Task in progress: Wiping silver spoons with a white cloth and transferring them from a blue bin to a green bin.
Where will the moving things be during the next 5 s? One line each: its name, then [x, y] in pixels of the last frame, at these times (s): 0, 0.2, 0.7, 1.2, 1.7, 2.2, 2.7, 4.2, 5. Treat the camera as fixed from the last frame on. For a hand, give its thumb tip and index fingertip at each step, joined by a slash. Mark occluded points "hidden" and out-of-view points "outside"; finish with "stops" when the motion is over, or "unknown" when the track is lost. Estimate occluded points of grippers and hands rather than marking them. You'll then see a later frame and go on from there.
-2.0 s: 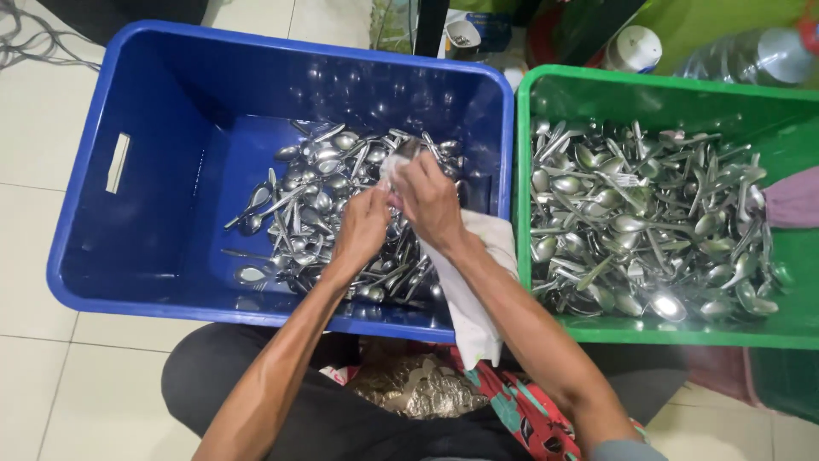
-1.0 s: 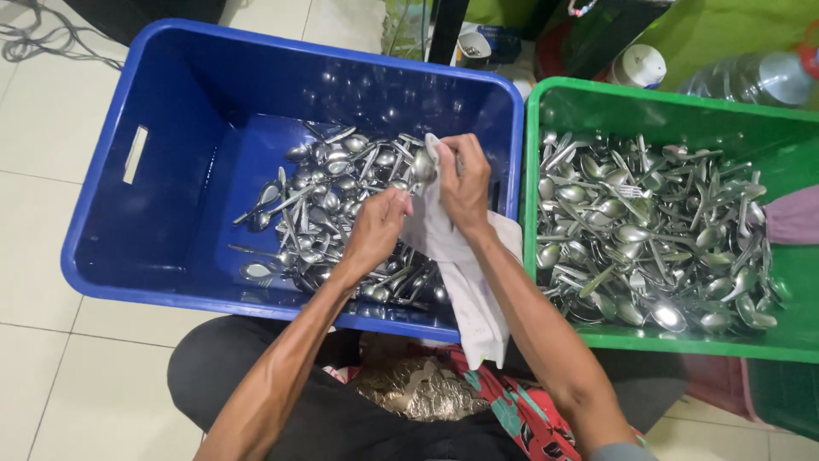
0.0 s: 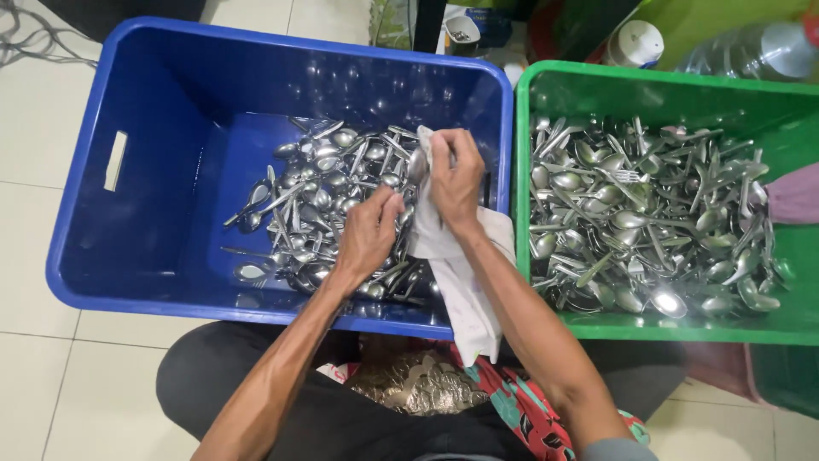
white cloth: [458, 262] [459, 262] [468, 273] [451, 255] [457, 275] [459, 279] [467, 280] [465, 268] [463, 258]
first bunch of silver spoons: [409, 179] [408, 180] [403, 184] [393, 147] [428, 190] [426, 187] [465, 169] [435, 247] [492, 275]
left hand: [394, 197]/[403, 211] [388, 199]/[410, 203] [396, 199]/[409, 201] [400, 188]/[407, 195] [406, 180]/[401, 190] [433, 212]/[422, 221] [443, 223]/[455, 235] [432, 211]/[434, 223] [416, 199]/[432, 199]
right hand: [437, 137]/[432, 144] [436, 141]/[431, 141] [417, 155]/[416, 159] [439, 161]/[436, 165] [430, 178]/[435, 154] [432, 179]/[431, 183] [487, 134]/[479, 152] [442, 257]/[438, 252] [527, 224]/[521, 223]

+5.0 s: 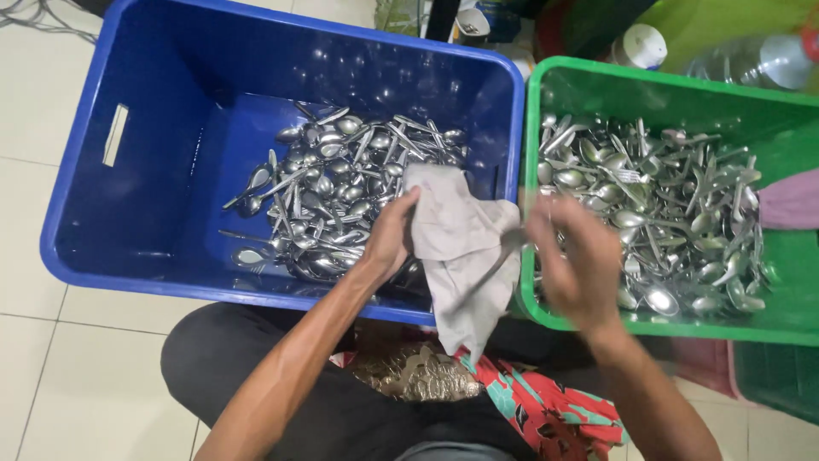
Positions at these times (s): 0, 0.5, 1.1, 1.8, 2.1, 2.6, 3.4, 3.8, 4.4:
white cloth: [461, 250] [467, 256] [461, 253] [460, 256] [461, 250] [458, 278] [459, 252] [450, 259] [632, 296]
left hand: [416, 189]/[431, 190] [465, 224]/[455, 209] [434, 205]/[441, 227] [470, 218]/[447, 241] [453, 221]/[442, 194] [476, 246]/[477, 256] [412, 191]/[461, 194] [440, 192]/[450, 213] [395, 344]/[446, 320]
right hand: [530, 217]/[524, 215] [444, 193]/[441, 184] [467, 256]/[463, 263] [482, 265]/[473, 278] [463, 267]/[452, 269] [473, 200]/[465, 200] [518, 214]/[523, 196] [482, 260]/[475, 258] [781, 286]/[759, 215]

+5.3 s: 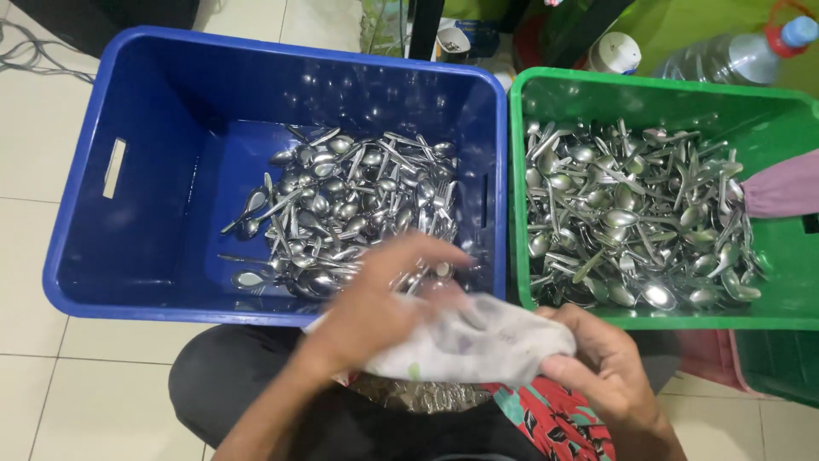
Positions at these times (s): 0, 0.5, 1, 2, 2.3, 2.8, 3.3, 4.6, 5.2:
white cloth: [467, 341] [605, 434] [482, 257] [467, 256] [473, 260] [473, 273] [433, 293] [443, 271] [441, 274]
second bunch of silver spoons: hidden hidden hidden hidden hidden hidden [329, 137] [377, 175] [381, 171]
left hand: [454, 297]/[450, 252] [593, 437]/[587, 426] [480, 323]/[464, 289] [348, 149]/[344, 138] [342, 139]/[340, 126] [289, 183]/[284, 184] [326, 170]/[331, 173] [360, 191]/[368, 208] [361, 196]/[368, 213]

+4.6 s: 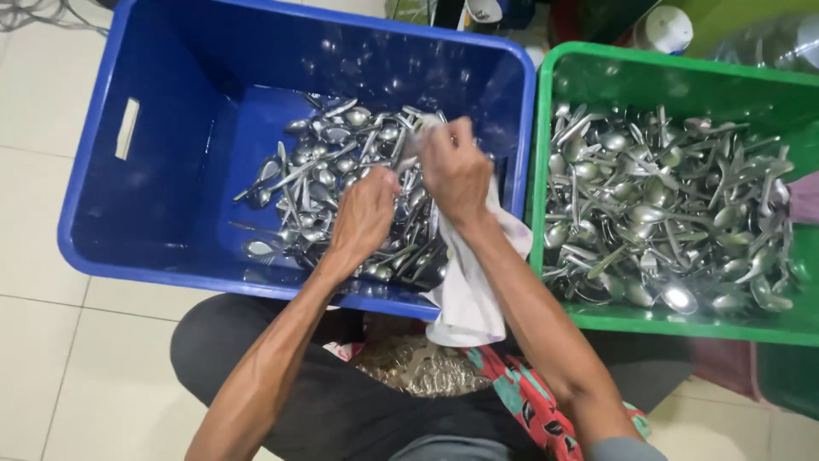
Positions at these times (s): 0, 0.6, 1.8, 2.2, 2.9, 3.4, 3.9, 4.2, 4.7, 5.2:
white cloth: [468, 269] [466, 273] [469, 277] [465, 277] [454, 277] [452, 264] [450, 268] [458, 276] [455, 272] [452, 269]
second bunch of silver spoons: [404, 164] [410, 160] [416, 150] [394, 144] [402, 143] [424, 135] [393, 142] [405, 138] [402, 154] [373, 152]
left hand: [386, 181]/[393, 198] [387, 186]/[393, 203] [379, 178]/[386, 198] [369, 167]/[366, 180] outside [386, 315]/[388, 314] [396, 173]/[402, 190] [387, 174]/[399, 186] [390, 177]/[399, 186] [380, 176]/[386, 166]
right hand: [417, 147]/[422, 150] [426, 140]/[430, 133] [403, 175]/[401, 178] [405, 166]/[403, 152] [417, 165]/[416, 158] [413, 159]/[416, 151] [430, 145]/[428, 142] [396, 153]/[400, 156] [408, 142]/[413, 153] [419, 152]/[418, 152]

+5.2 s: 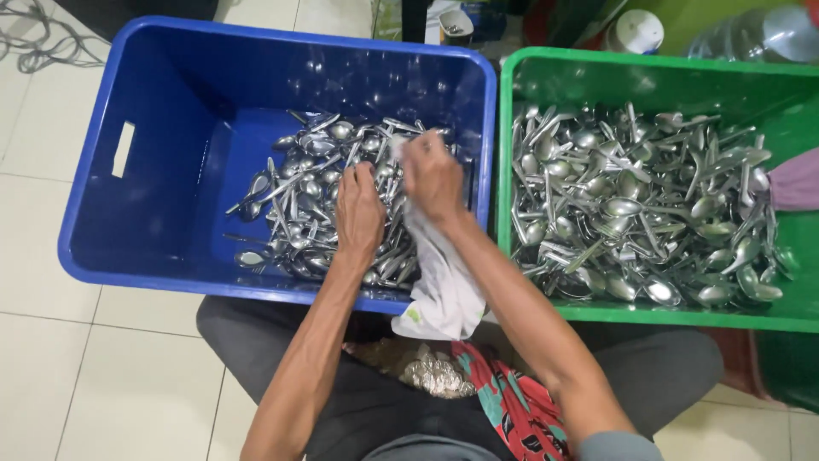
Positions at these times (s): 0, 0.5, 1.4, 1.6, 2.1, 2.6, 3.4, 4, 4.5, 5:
white cloth: [440, 269] [441, 272] [438, 273] [443, 274] [443, 254] [445, 251] [442, 254] [434, 277] [436, 269] [441, 277]
second bunch of silver spoons: [358, 160] [372, 169] [390, 195] [393, 191] [388, 156] [396, 135] [392, 143] [348, 163] [385, 179] [386, 189]
left hand: [366, 183]/[371, 173] [369, 189]/[372, 179] [399, 210]/[389, 189] [401, 209]/[388, 190] [409, 196]/[381, 179] [449, 206]/[432, 206] [436, 206]/[423, 198] [371, 170]/[382, 162] [380, 186]/[386, 207] [397, 198]/[397, 205]
right hand: [402, 158]/[401, 158] [406, 162]/[404, 158] [402, 166]/[397, 164] [406, 168]/[399, 163] [428, 141]/[424, 143] [444, 134]/[439, 140] [434, 141]/[431, 145] [385, 188]/[385, 187] [397, 165]/[392, 163] [396, 163]/[388, 162]

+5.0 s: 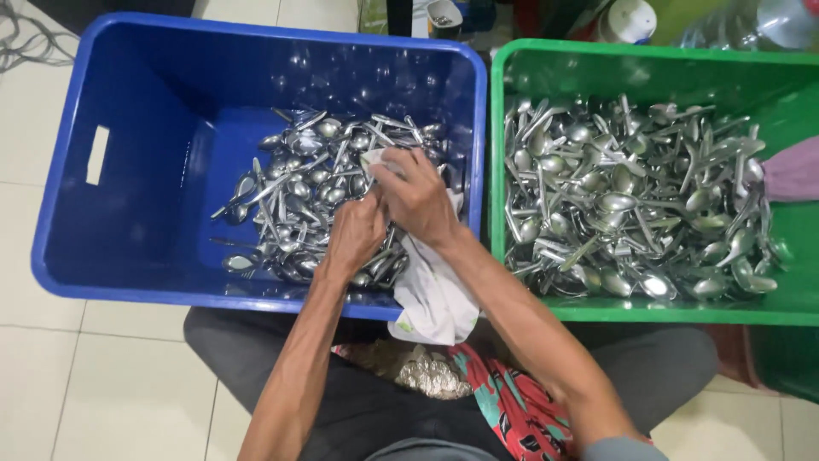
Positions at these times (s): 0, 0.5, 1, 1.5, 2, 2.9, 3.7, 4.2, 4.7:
second bunch of silver spoons: [374, 186] [393, 183] [350, 180] [368, 192] [347, 180] [345, 186] [337, 186] [355, 158] [378, 172]
left hand: [385, 196]/[385, 202] [397, 189]/[395, 182] [339, 168]/[342, 150] [346, 169]/[371, 160] [320, 159]/[343, 144] [344, 176]/[341, 184] [318, 165]/[316, 174] [353, 178]/[357, 166] [381, 189]/[389, 189]
right hand: [382, 159]/[374, 158] [404, 160]/[405, 157] [375, 173]/[372, 169] [367, 172]/[367, 175] [363, 204]/[350, 201] [370, 192]/[362, 181] [377, 200]/[376, 195] [376, 188]/[370, 182] [388, 157]/[384, 151]

